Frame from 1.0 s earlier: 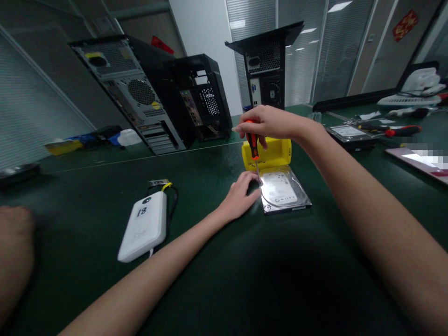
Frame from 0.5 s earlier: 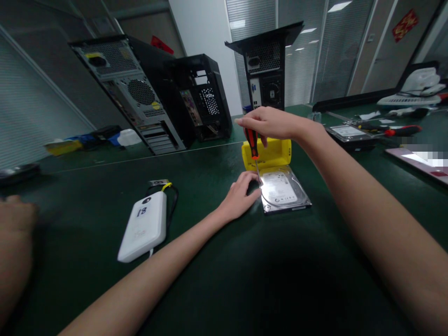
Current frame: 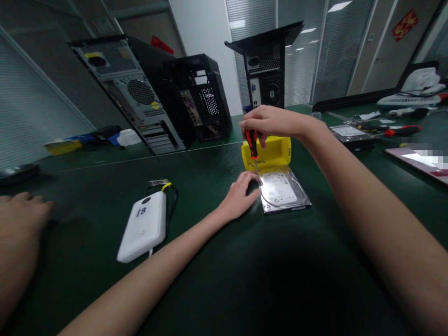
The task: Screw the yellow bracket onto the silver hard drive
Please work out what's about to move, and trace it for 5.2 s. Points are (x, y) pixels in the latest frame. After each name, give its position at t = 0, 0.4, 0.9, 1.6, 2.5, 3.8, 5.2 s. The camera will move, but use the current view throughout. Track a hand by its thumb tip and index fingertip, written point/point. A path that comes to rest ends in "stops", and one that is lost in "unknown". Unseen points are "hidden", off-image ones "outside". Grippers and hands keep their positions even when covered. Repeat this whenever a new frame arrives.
right hand: (240, 127)/(250, 138) (234, 134)/(245, 139) (234, 134)/(248, 137) (237, 130)/(242, 139) (235, 126)/(246, 141) (230, 139)/(239, 146) (238, 134)/(238, 139)

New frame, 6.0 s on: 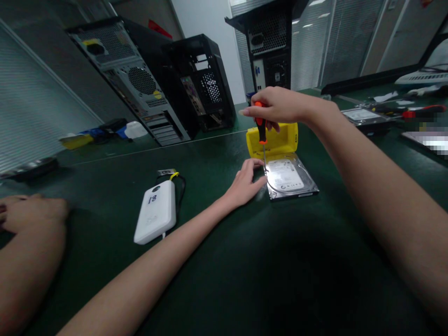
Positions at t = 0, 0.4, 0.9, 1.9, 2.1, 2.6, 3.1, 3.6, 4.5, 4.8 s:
left hand: (267, 177)/(265, 166) (268, 201)/(263, 151) (276, 206)/(261, 150) (279, 202)/(258, 151) (279, 202)/(260, 152) unknown
right hand: (245, 113)/(258, 122) (251, 111)/(256, 122) (246, 112)/(255, 121) (245, 112)/(254, 122) (244, 113)/(253, 122) (243, 112)/(253, 122) (244, 113)/(254, 121) (242, 119)/(239, 122) (241, 120)/(247, 124) (243, 119)/(249, 123)

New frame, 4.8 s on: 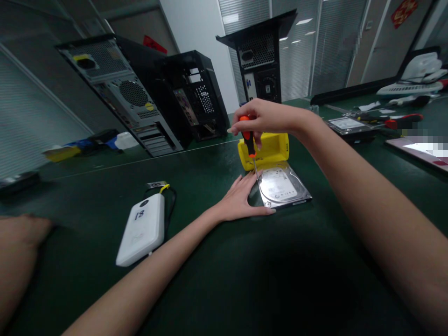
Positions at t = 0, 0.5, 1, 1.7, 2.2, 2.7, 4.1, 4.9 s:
orange and black screwdriver: (251, 148) (253, 147) (251, 147) (254, 147) (254, 146) (255, 146) hidden (279, 136)
right hand: (233, 134)/(240, 137) (239, 124)/(246, 136) (235, 132)/(247, 137) (237, 130)/(251, 136) (235, 122)/(252, 127) (238, 119)/(254, 122) unknown

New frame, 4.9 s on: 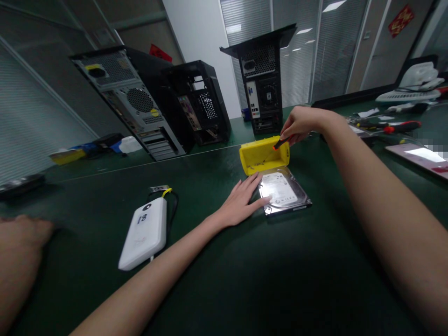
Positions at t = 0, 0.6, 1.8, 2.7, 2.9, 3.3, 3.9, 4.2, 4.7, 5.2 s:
orange and black screwdriver: (281, 142) (271, 146) (266, 146) (271, 138) (284, 125) (268, 139) (267, 140) (268, 141) (266, 142) (261, 140)
right hand: (282, 140)/(282, 141) (270, 144)/(271, 144) (267, 145)/(266, 144) (272, 133)/(272, 134) (284, 113)/(288, 119) (265, 118)/(270, 126) (263, 121)/(269, 129) (263, 122)/(270, 127) (261, 125)/(268, 131) (257, 121)/(267, 128)

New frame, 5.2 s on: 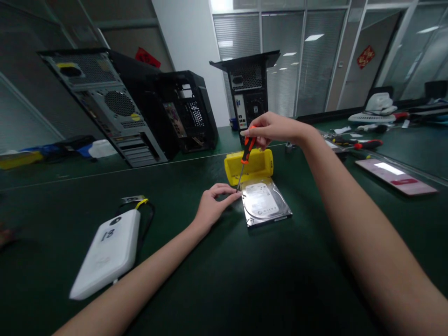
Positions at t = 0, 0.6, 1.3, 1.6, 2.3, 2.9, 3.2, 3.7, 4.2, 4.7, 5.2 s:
orange and black screwdriver: (246, 154) (245, 153) (218, 163) (249, 165) (265, 173) (265, 173) (266, 173) (265, 173) (262, 174) (261, 176) (256, 181)
left hand: (241, 195)/(240, 195) (238, 193)/(238, 193) (244, 200)/(243, 202) (249, 213)/(249, 211) (250, 218)/(254, 216) (248, 210)/(253, 216) (250, 227)/(254, 223) (251, 225)/(253, 223) (252, 225)/(253, 224) (249, 208)/(253, 213) (249, 211)/(251, 219)
right hand: (243, 136)/(252, 143) (239, 132)/(249, 142) (219, 174)/(222, 175) (245, 176)/(242, 176) (259, 185)/(254, 172) (260, 181)/(255, 171) (261, 182)/(258, 175) (260, 182)/(256, 175) (257, 186)/(252, 176) (257, 187)/(252, 175) (252, 197)/(245, 178)

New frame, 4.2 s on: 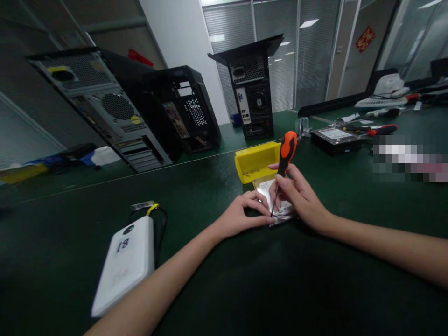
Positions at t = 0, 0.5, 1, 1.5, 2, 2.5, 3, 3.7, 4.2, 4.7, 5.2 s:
orange and black screwdriver: (282, 167) (282, 170) (276, 176) (274, 178) (269, 179) (271, 180) stops
left hand: (273, 223)/(274, 221) (268, 205)/(272, 210) (269, 209)/(271, 217) (270, 212)/(272, 221) (272, 219)/(272, 220) stops
right hand: (278, 181)/(271, 171) (279, 182)/(271, 169) (274, 193)/(263, 173) (272, 195)/(260, 174) (268, 198)/(257, 178) (269, 198)/(258, 178) (270, 197)/(258, 177) (271, 199)/(257, 177) (270, 199)/(257, 179) (270, 203)/(255, 185) (270, 201)/(260, 187)

